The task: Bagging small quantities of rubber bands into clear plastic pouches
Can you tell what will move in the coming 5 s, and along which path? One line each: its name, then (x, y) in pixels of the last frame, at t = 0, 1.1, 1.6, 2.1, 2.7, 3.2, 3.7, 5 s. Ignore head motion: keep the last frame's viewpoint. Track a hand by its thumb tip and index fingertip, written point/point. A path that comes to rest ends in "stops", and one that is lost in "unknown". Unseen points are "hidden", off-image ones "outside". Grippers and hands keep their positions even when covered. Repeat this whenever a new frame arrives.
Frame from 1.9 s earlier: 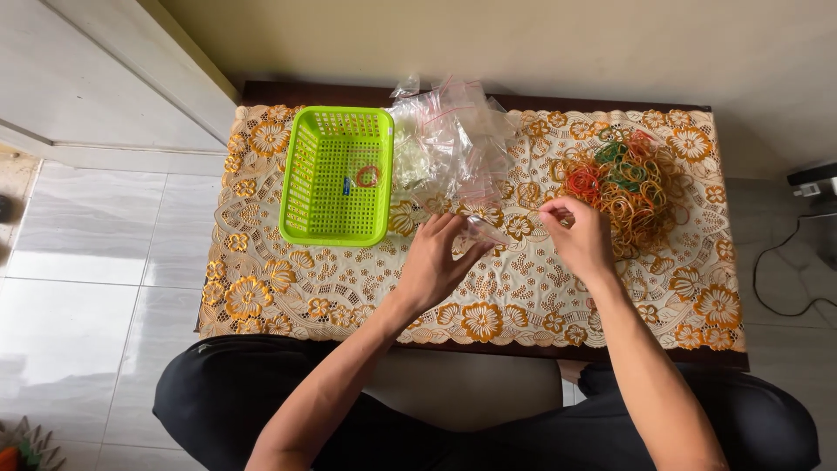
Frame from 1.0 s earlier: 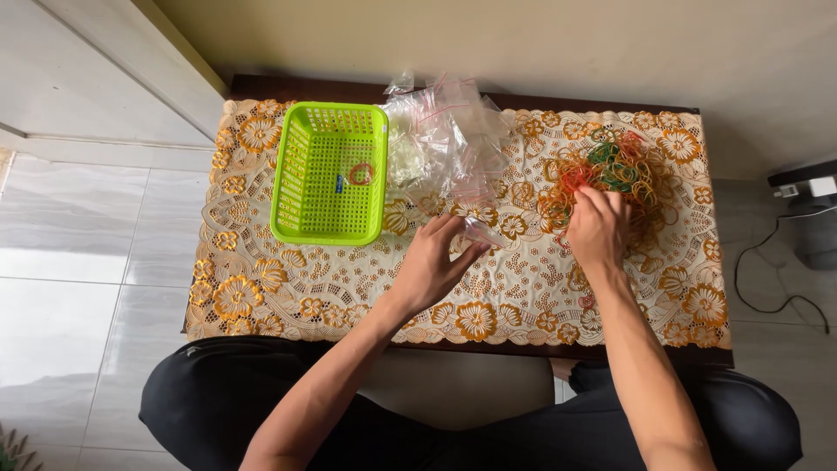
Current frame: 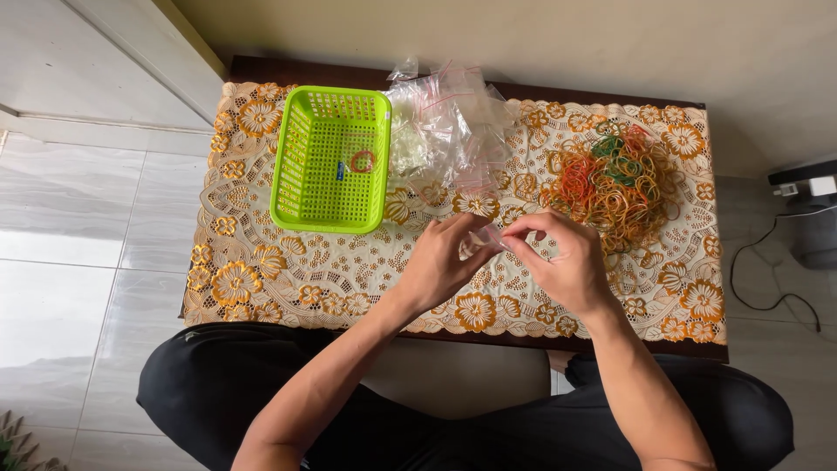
small clear plastic pouch: (485, 237) (484, 247) (499, 241) (497, 263) (489, 247) (485, 248) (487, 240) (479, 246)
left hand: (498, 250)/(493, 228) (498, 255)/(499, 244) (499, 245)/(507, 239) (497, 245)/(499, 238) (493, 238)/(499, 228) (501, 261)/(507, 230) (485, 246)/(500, 229) (489, 255)/(495, 243)
right hand: (509, 241)/(508, 230) (505, 250)/(504, 245) (516, 239)/(513, 233) (514, 249)/(507, 245) (500, 259)/(502, 239) (510, 252)/(501, 240) (505, 249)/(511, 220) (502, 254)/(490, 251)

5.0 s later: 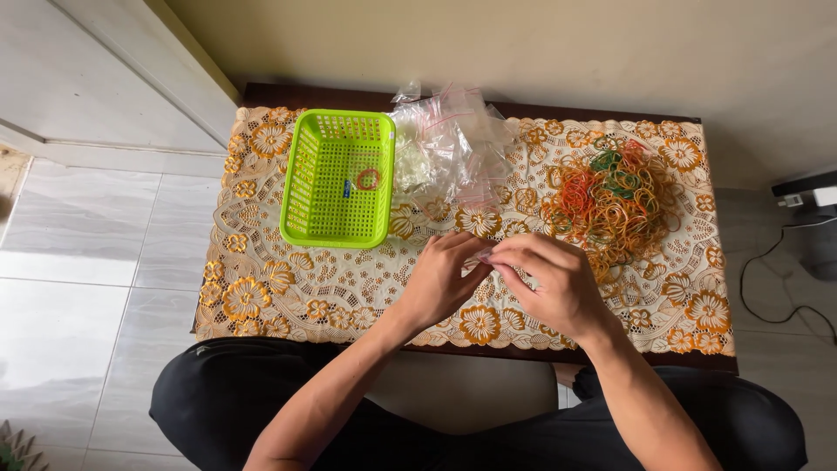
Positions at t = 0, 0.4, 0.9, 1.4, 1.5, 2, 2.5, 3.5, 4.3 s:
small clear plastic pouch: (479, 258) (479, 263) (477, 259) (473, 264) (471, 265) (476, 264) (483, 258) (500, 241) (490, 259)
left hand: (489, 266)/(495, 254) (491, 268)/(494, 257) (488, 265)/(491, 252) (487, 271)/(490, 255) (484, 270)/(486, 256) (491, 270)/(498, 247) (494, 267)/(507, 246) (508, 266)/(499, 214) (487, 264)/(499, 242)
right hand: (500, 264)/(489, 261) (498, 268)/(486, 262) (500, 263)/(492, 260) (494, 269)/(486, 269) (492, 269)/(486, 267) (494, 272)/(481, 257) (502, 263)/(497, 253) (520, 248)/(522, 245) (500, 267)/(493, 252)

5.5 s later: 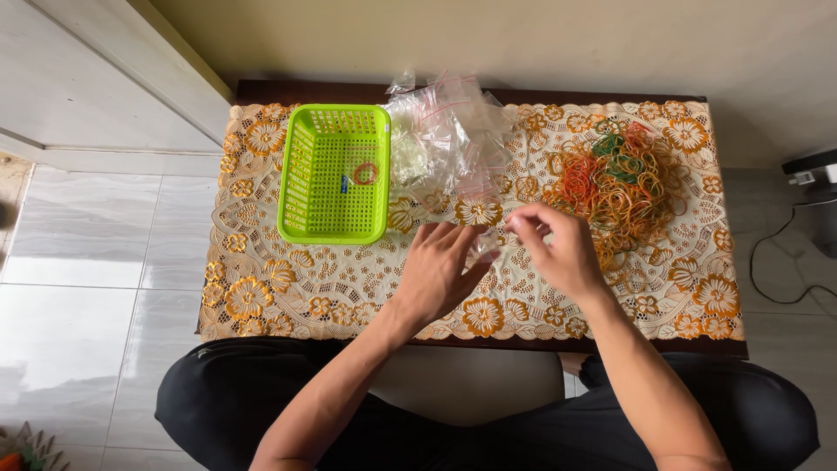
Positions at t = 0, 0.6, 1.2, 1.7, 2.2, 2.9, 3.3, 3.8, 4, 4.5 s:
small clear plastic pouch: (485, 247) (480, 242) (487, 243) (495, 251) (491, 258) (501, 280) (497, 275) (503, 285) (498, 280) (480, 249)
red rubber band: hidden hidden (579, 202) (512, 241) hidden hidden hidden hidden hidden hidden
left hand: (488, 265)/(485, 231) (486, 255)/(476, 244) (491, 259)/(487, 235) (496, 266)/(493, 247) (493, 275)/(489, 255) (497, 288)/(507, 271) (493, 284)/(499, 265) (496, 288)/(505, 275) (491, 282)/(504, 267) (487, 264)/(479, 248)
right hand: (514, 225)/(507, 222) (582, 181)/(587, 182) (588, 198)/(586, 192) (538, 254)/(527, 243) (495, 281)/(488, 273) (472, 307)/(506, 310) (491, 297)/(496, 285) (469, 314)/(506, 314) (480, 303)/(494, 297) (588, 193)/(581, 182)

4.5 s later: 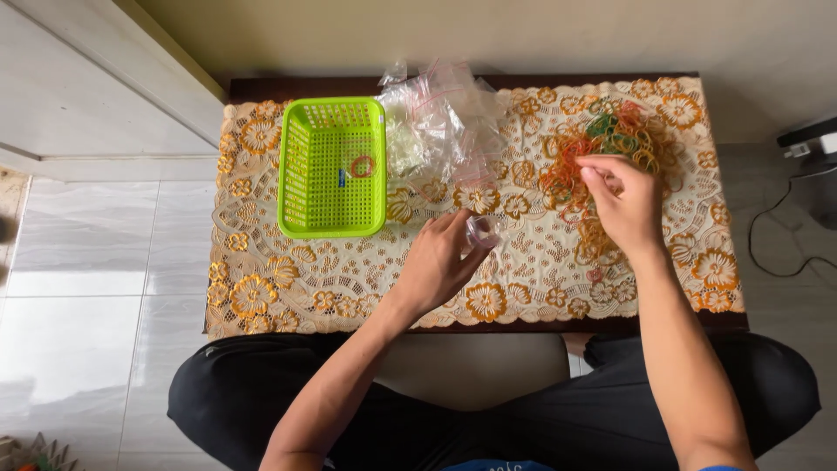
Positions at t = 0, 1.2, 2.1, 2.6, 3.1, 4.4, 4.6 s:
red rubber band: hidden hidden hidden hidden (588, 174) (557, 220) (552, 240)
left hand: (489, 248)/(480, 232) (494, 255)/(483, 241) (499, 259)/(489, 239) (498, 259)/(490, 238) (499, 260)/(492, 239) (516, 260)/(492, 239) (517, 262)/(493, 242)
right hand: (585, 173)/(578, 163) (558, 189)/(562, 184) (581, 174)/(577, 165) (581, 177)/(585, 170) (593, 169)/(590, 166) (558, 214)/(574, 228) (544, 232)/(555, 234)

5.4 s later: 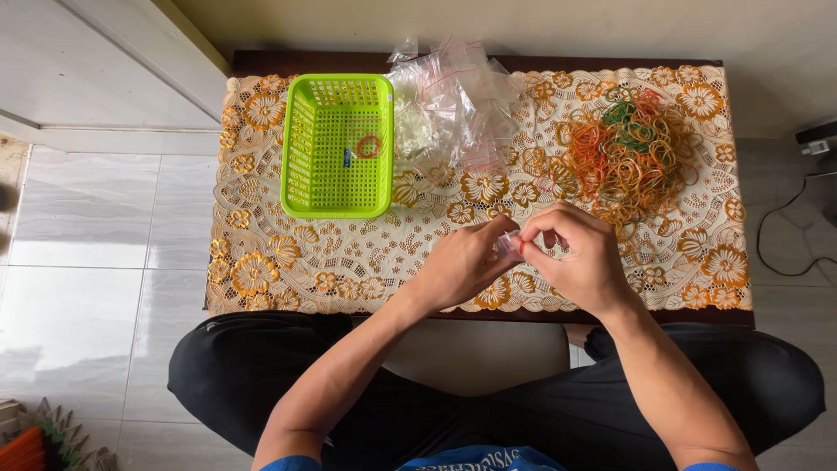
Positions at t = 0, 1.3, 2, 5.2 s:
small clear plastic pouch: (505, 247) (501, 247) (505, 248) (523, 236)
right hand: (521, 237)/(525, 242) (497, 273)/(500, 265) (511, 270)/(507, 250) (542, 237)/(529, 237)

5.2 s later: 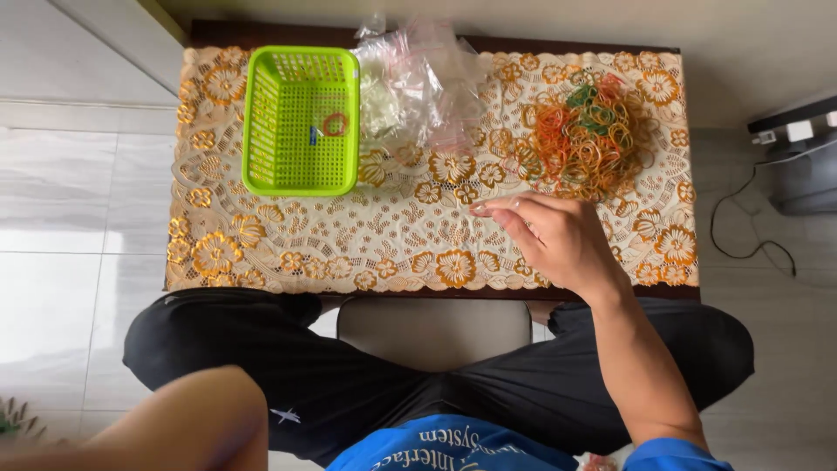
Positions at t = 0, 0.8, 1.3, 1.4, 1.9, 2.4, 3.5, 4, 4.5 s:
small clear plastic pouch: (473, 209) (437, 228) (404, 197) (402, 199) (421, 206) (438, 219) (456, 202) (456, 200) (455, 209)
red rubber band: hidden hidden hidden hidden (546, 160) (496, 216) hidden hidden hidden
right hand: (490, 209)/(480, 211) (454, 247)/(438, 234) (542, 141)/(543, 136) (544, 139)/(547, 136) (555, 152)/(554, 150) (515, 222)/(505, 215) (455, 218)/(452, 220) (477, 212)/(475, 203) (483, 205)/(483, 192)

